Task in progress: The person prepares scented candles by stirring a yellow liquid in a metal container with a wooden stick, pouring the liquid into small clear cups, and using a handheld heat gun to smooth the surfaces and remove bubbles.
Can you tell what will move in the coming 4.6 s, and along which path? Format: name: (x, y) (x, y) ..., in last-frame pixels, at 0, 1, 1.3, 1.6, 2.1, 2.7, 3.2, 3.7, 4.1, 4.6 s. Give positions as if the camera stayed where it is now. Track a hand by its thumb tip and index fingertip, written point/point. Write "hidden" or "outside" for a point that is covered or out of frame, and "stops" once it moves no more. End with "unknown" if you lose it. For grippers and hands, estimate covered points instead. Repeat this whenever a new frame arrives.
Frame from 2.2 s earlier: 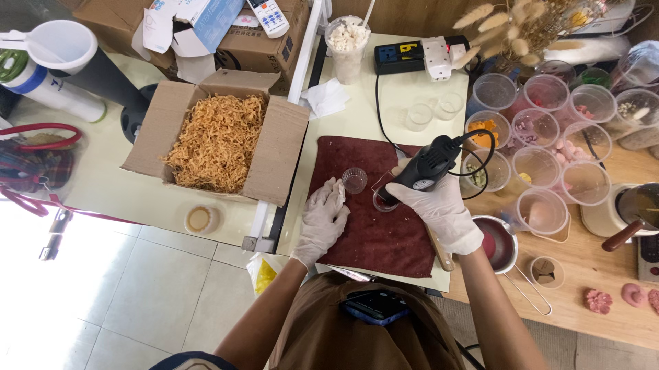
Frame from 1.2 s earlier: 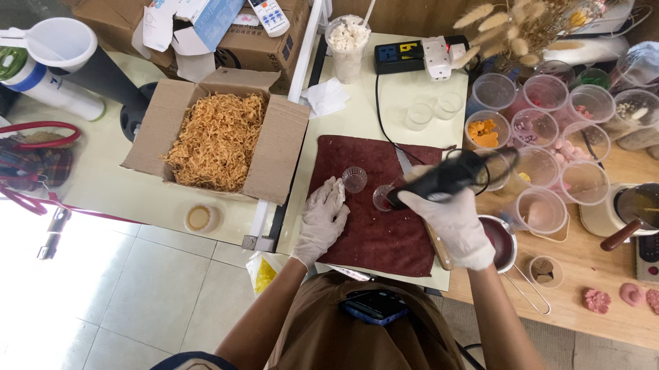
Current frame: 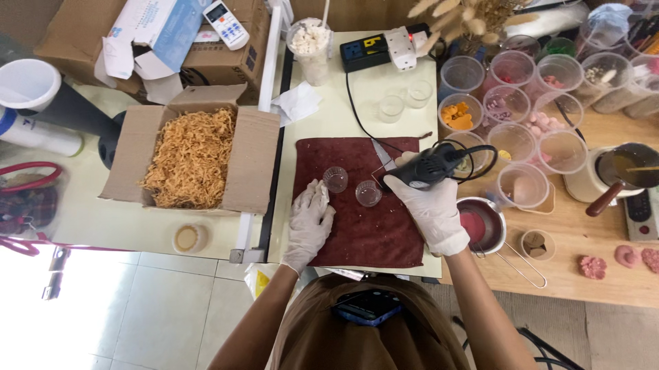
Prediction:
black heat gun: (422, 169) (407, 156) (406, 154) (397, 148) (383, 143) (381, 146) (388, 143) (386, 142) (383, 141) (373, 143)
right hand: (390, 179)/(404, 158) (377, 173)/(390, 153) (378, 175)/(390, 156) (371, 169)/(385, 151) (362, 172)/(379, 156) (362, 177)/(375, 164) (367, 174)/(378, 154) (366, 172)/(383, 158) (363, 172)/(379, 156) (359, 174)/(374, 155)

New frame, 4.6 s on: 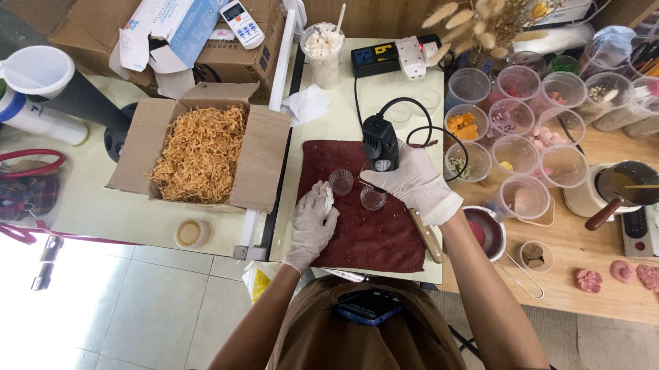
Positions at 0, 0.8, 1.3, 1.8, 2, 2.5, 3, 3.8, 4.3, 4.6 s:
black heat gun: (380, 148) (409, 141) (410, 144) (409, 145) (409, 144) (415, 155) (472, 209) (478, 224) (477, 216) (476, 213)
white tissue: (326, 194) (310, 200) (310, 200) (310, 200) (310, 200) (322, 198) (324, 196) hidden hidden (331, 204)
left hand: (335, 212)/(325, 184) (298, 208)/(308, 197) (286, 210)/(310, 190) (270, 200)/(309, 175) (256, 189)/(310, 163) (335, 196)/(329, 192) (330, 217)/(326, 194) (369, 209)/(388, 193) (375, 218)/(376, 167) (345, 224)/(339, 195)
right hand: (365, 178)/(380, 160) (386, 171)/(401, 161) (385, 172)/(395, 159) (384, 173)/(398, 165) (386, 174)/(397, 162) (388, 181)/(402, 169) (434, 207)/(445, 192) (441, 217)/(454, 206) (443, 211)/(456, 198) (436, 212)/(448, 197)

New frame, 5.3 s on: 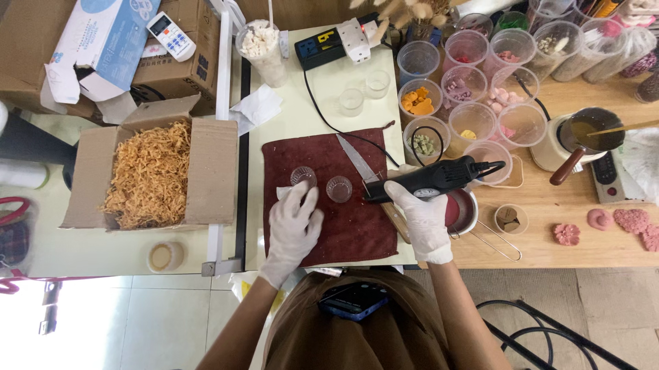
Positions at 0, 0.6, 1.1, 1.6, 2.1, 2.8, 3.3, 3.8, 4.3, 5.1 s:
black heat gun: (427, 179) (409, 151) (401, 148) (398, 150) (397, 154) (382, 149) (383, 141) (369, 131) (363, 128) (318, 103)
white tissue: (284, 192) (284, 192) (284, 192) (284, 192) (284, 192) (277, 196) (278, 197) (276, 196) (276, 196) (265, 197)
left hand: (317, 210)/(314, 188) (345, 201)/(327, 163) (359, 195)/(324, 175) (355, 194)/(334, 151) (344, 193)/(302, 150) (308, 210)/(286, 189) (308, 209)/(287, 191) (308, 209)/(287, 189) (309, 207)/(288, 191) (330, 98)/(317, 75)
right hand: (391, 186)/(402, 168) (375, 159)/(386, 141) (366, 160)/(379, 140) (362, 161)/(376, 141) (361, 162)/(376, 140) (350, 165)/(362, 141) (350, 156)/(364, 132) (338, 149)/(350, 133) (339, 157)/(350, 148) (315, 137)/(321, 112)

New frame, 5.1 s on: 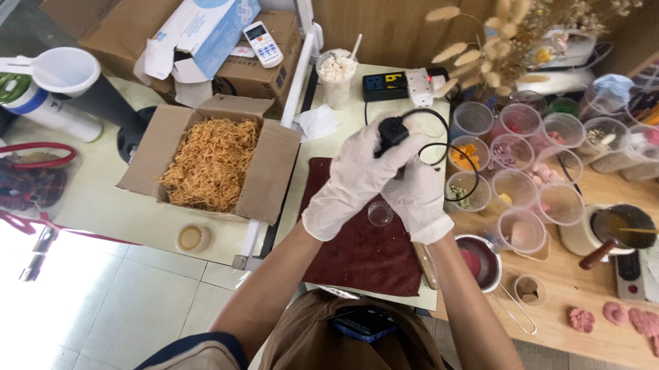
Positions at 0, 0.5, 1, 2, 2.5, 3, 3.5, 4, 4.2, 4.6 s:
black heat gun: (392, 142) (334, 149) (353, 153) stops
white tissue: (315, 207) (308, 204) (329, 196) (411, 194) (379, 189) (377, 189) (377, 188) (380, 192) (382, 188) (389, 189)
small ribbed glass cup: (380, 213) (380, 213) (380, 213) (380, 213) (372, 214) (376, 213) (377, 208) (389, 206) (388, 205) (398, 205)
left hand: (416, 144)/(405, 120) (327, 234)/(315, 210) (331, 212)/(339, 214) (388, 238)/(361, 206) (386, 227)/(364, 196) (392, 226)/(367, 198) (397, 224)/(374, 187) (355, 172)/(403, 198) (374, 179)/(412, 196) (383, 187)/(405, 207)
right hand: (377, 169)/(389, 149) (342, 167)/(345, 151) (358, 184)/(357, 176) (414, 203)/(416, 205) (380, 204)/(387, 209) (388, 198)/(387, 197) (387, 200)/(389, 185) (404, 201)/(396, 184) (397, 198)/(394, 190) (407, 185)/(401, 196)

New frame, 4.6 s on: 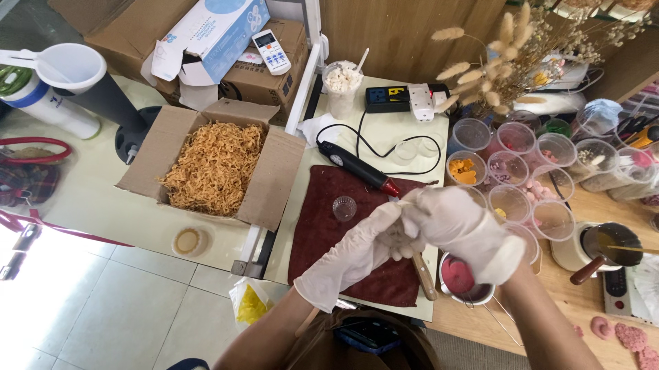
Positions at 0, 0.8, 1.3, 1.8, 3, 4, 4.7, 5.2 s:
white tissue: (408, 210) (400, 208) (406, 208) (396, 206) (395, 211) (390, 203) stops
small ribbed glass cup: (402, 223) (395, 226) (401, 222) (388, 223) (384, 229) (382, 222) (378, 223) (381, 228)
left hand: (389, 205)/(408, 225) (382, 205)/(409, 210) (381, 208)/(411, 219) (382, 189)/(405, 210) (378, 193)/(415, 210) (368, 194)/(402, 200) (363, 195)/(407, 212) (377, 200)/(401, 206)
right hand: (410, 204)/(403, 213) (396, 210)/(391, 199) (403, 212)/(407, 206) (391, 206)/(395, 210) (392, 215)/(389, 211) (386, 209)/(392, 210) (387, 207)/(394, 205) (382, 211)/(388, 208)

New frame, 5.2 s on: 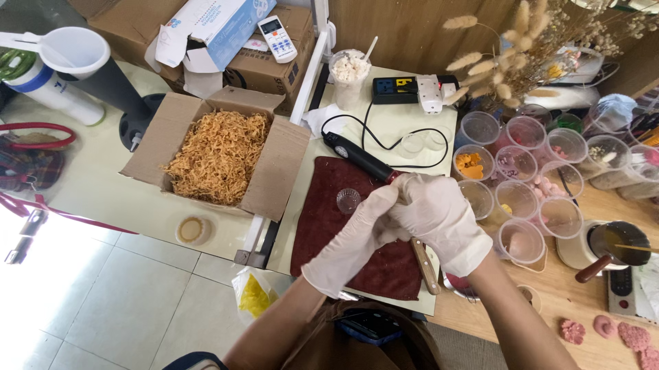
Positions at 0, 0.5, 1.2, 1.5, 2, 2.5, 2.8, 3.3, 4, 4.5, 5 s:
white tissue: (395, 200) (396, 200) (403, 216) (405, 222) (389, 220) (405, 170) (427, 172) (414, 192) (404, 185) (403, 194) (394, 194)
small ribbed glass cup: (388, 220) (386, 220) (377, 212) (375, 197) (366, 218) (414, 160) (430, 166) stops
small ribbed glass cup: (348, 200) (348, 200) (348, 200) (348, 200) (348, 200) (348, 200) (348, 200) (349, 203) (396, 203) (393, 206) (395, 213)
left hand: (384, 192)/(408, 198) (382, 192)/(405, 212) (380, 180)/(393, 203) (360, 178)/(379, 188) (356, 197)/(384, 202) (328, 211)/(347, 216) (332, 230)/(322, 213) (362, 215)/(341, 188) (419, 225)/(397, 177) (424, 223)/(396, 179) (376, 171)/(426, 195)
right hand: (388, 203)/(395, 200) (388, 203)/(395, 204) (384, 200)/(390, 200) (406, 205)/(400, 209) (357, 239)/(366, 205) (394, 182)/(403, 168) (413, 172)/(432, 168) (407, 190)/(409, 183) (403, 185)/(404, 178) (406, 191)/(409, 193) (397, 199)/(394, 192)

